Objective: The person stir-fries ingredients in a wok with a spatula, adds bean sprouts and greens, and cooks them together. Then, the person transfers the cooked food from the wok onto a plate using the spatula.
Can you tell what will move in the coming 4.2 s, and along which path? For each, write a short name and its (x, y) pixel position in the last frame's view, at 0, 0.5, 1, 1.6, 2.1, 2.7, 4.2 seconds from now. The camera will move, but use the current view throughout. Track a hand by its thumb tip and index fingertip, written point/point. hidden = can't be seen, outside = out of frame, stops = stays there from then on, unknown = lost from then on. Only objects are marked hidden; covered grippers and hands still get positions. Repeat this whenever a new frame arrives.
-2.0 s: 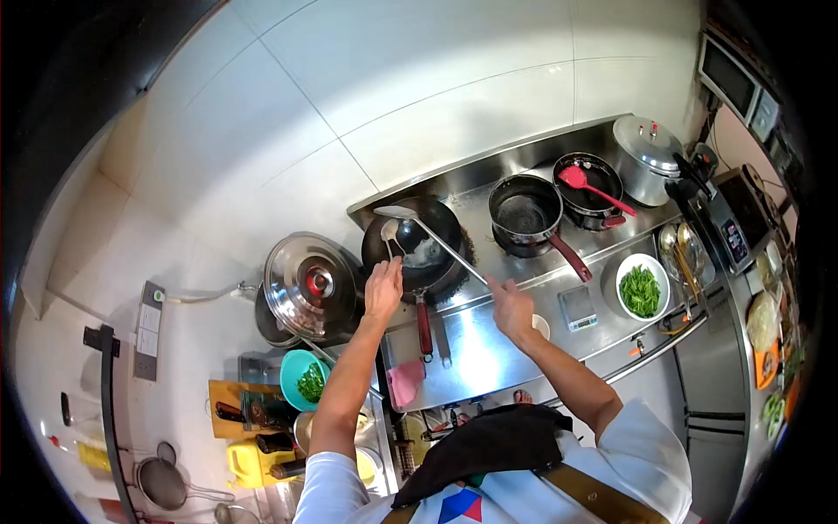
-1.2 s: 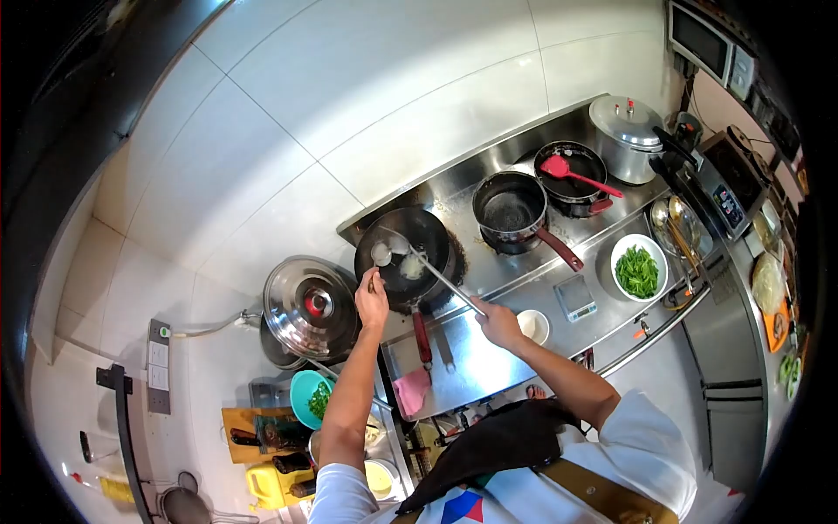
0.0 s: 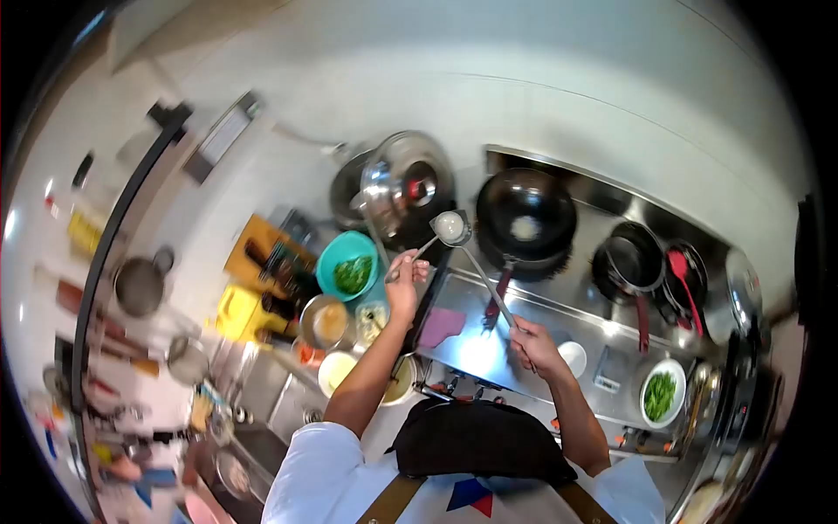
long metal wok spatula: (481, 272) (361, 331) (517, 222) (539, 240) (481, 281) (401, 338) (536, 247)
small metal spoon: (432, 242) (306, 338) (319, 339) (331, 338) stops
left hand: (406, 256)/(414, 252) (295, 372)/(300, 362) (315, 353)/(316, 348) (371, 344)/(378, 346) (371, 343)/(368, 347) (373, 344)/(371, 347) (381, 358)/(389, 360)
right hand: (513, 330)/(504, 321) (404, 366)/(394, 358) (531, 304)/(538, 284) (555, 309)/(562, 293) (522, 341)/(515, 336) (443, 376)/(441, 363) (560, 325)/(562, 306)

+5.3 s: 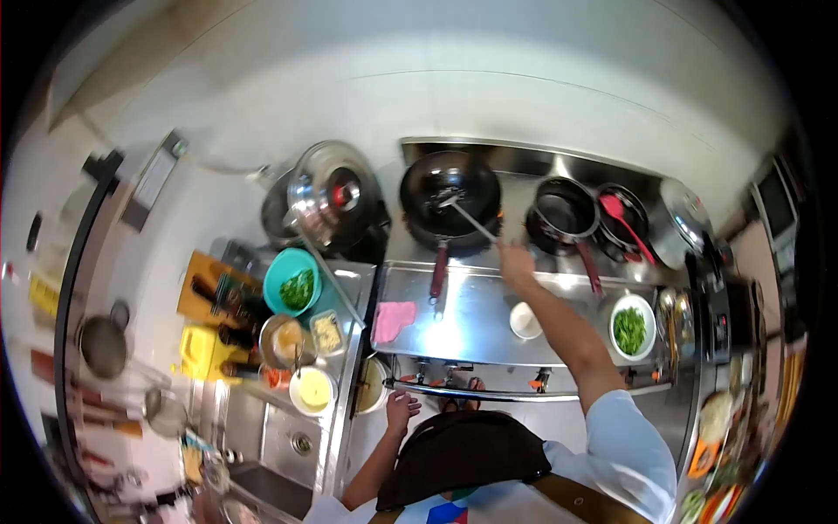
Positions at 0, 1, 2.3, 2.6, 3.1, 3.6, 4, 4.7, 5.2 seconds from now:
long metal wok spatula: (471, 220) (477, 244) stops
plastic bag of bean sprouts: (715, 418) (745, 418) (599, 460) (492, 412) (462, 334) (489, 318) (474, 311) (462, 313) (459, 310)
left hand: (408, 394)/(406, 391) (547, 444)/(541, 440) (576, 434)/(588, 418) (475, 380)/(490, 368) (423, 343)/(430, 327) (461, 327)/(458, 315) (436, 306)/(436, 305) (434, 343)/(421, 306) (420, 329)/(394, 299)
right hand: (507, 257)/(500, 239) (730, 419)/(734, 424) (605, 424)/(604, 417) (520, 355)/(523, 354) (467, 332)/(463, 326) (521, 299)/(521, 296) (547, 297)/(543, 292) (471, 324)/(473, 322) (453, 332)/(442, 318)

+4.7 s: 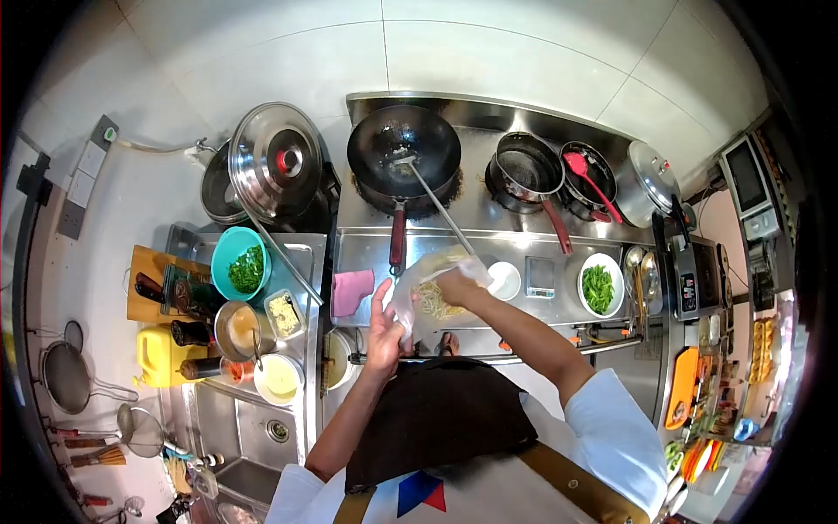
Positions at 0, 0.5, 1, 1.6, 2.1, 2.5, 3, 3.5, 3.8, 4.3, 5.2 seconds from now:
handful of bean sprouts: hidden hidden hidden hidden (417, 280) (424, 283) (424, 278) (436, 276) (442, 278) (415, 142) (401, 150)
left hand: (405, 322)/(385, 281) (387, 308)/(354, 276) (373, 306)/(339, 276) (394, 307)/(366, 270) (387, 307)/(361, 273) (372, 307)/(348, 275) (369, 303)/(346, 274) (367, 291)/(343, 269) (366, 291)/(343, 273) (374, 305)/(350, 281) (405, 312)/(378, 274)
right hand: (437, 291)/(438, 288) (418, 300)/(404, 287) (417, 299)/(397, 285) (411, 308)/(401, 284) (413, 288)/(406, 266) (418, 283)/(415, 260) (421, 282)/(418, 257) (431, 285)/(436, 248) (430, 284)/(433, 244) (391, 140)/(398, 124) (429, 308)/(415, 282)

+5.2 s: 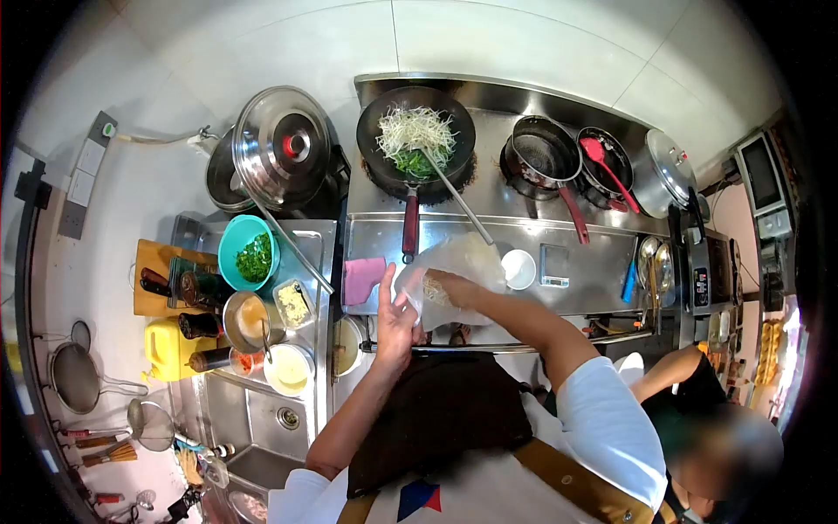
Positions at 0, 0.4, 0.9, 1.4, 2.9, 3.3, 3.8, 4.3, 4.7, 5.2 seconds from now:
long metal wok spatula: (454, 194) (454, 194) (454, 194) (454, 194) (468, 171) (447, 154) (455, 148) (449, 147) (453, 111) (442, 159)
left hand: (419, 307)/(391, 266) (416, 301)/(389, 266) (413, 285)/(384, 256) (406, 283)/(381, 254) (442, 317)/(443, 302) (414, 292)/(419, 279) (393, 286)/(397, 273) (388, 291)/(392, 278) (390, 292)/(394, 279) (385, 300)/(389, 287)
right hand: (442, 297)/(428, 270) (451, 288)/(436, 272) (454, 275)/(443, 254) (461, 277)/(450, 256) (507, 203)/(507, 199) (495, 185)/(495, 182) (495, 166)/(497, 171) (478, 158)/(474, 157) (498, 118)/(499, 116) (475, 170)/(470, 167)

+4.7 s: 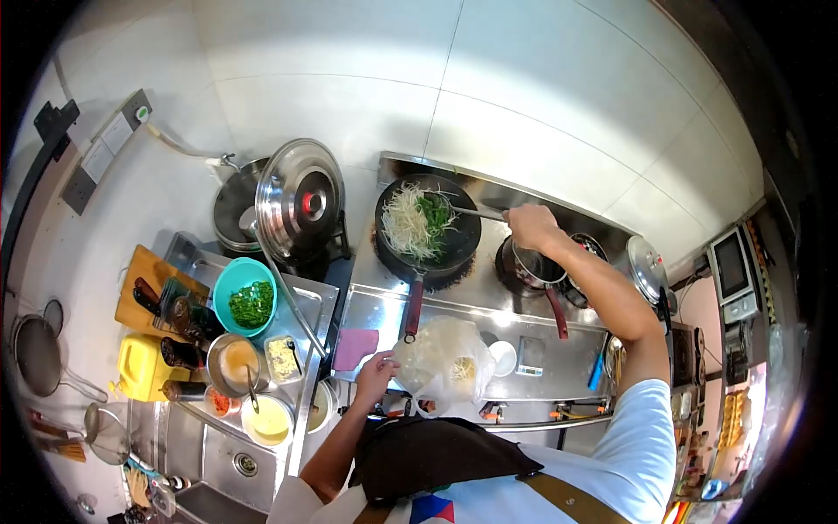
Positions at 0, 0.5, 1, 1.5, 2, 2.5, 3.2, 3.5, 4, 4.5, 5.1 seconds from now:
long metal wok spatula: (475, 212) (451, 250) (464, 216) (482, 209) (456, 242) (485, 273) (468, 265) (454, 251) (441, 254) (492, 250) (481, 235)
left hand: (390, 366)/(394, 355) (384, 373)/(387, 361) (396, 361)/(398, 352) (400, 337)/(400, 329) (434, 307)/(429, 310) (438, 328)/(435, 334) (439, 306)/(432, 313) (434, 316)/(427, 318) (432, 314)/(427, 318) (442, 314)/(437, 316) (433, 318)/(429, 317)
right hand: (519, 229)/(518, 227) (483, 268)/(477, 264) (503, 236)/(503, 235) (521, 217)/(520, 215) (509, 267)/(499, 253) (536, 310)/(522, 286) (521, 302)/(511, 291) (492, 288)/(486, 278) (469, 290)/(468, 284) (512, 273)/(511, 280) (513, 258)/(508, 257)

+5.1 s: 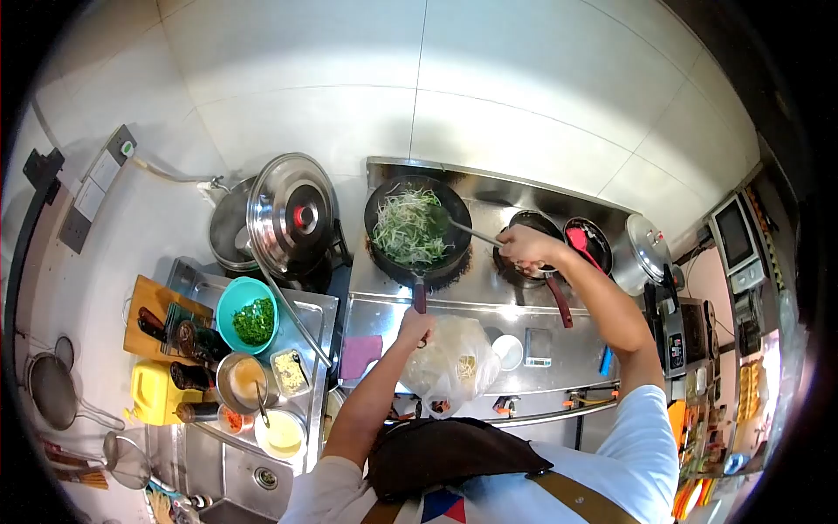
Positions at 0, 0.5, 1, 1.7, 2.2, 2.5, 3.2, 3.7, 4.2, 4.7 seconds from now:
long metal wok spatula: (471, 232) (433, 224) (462, 260) (444, 237) (439, 253) (473, 228) (460, 261) (430, 239) (451, 231) (443, 256)
long-handled steel ladle: (283, 304) (283, 304) (283, 304) (283, 304) (283, 304) (283, 304) (283, 304) (277, 295) (278, 293) (255, 270)
left hand: (432, 319)/(428, 319) (430, 318)/(423, 319) (439, 302)/(434, 310) (429, 313)/(423, 317) (429, 311)/(423, 315) (427, 313)/(420, 315) (387, 320)/(388, 324) (320, 339)/(306, 332) (316, 332)/(297, 325) (280, 279)/(281, 284)
right hand: (504, 252)/(500, 252) (464, 246)/(458, 239) (506, 306)/(497, 294) (466, 279)/(466, 272) (464, 286)/(464, 279) (486, 255)/(488, 261) (496, 277)/(493, 274) (451, 281)/(449, 269) (468, 270)/(468, 262) (464, 298)/(463, 283)

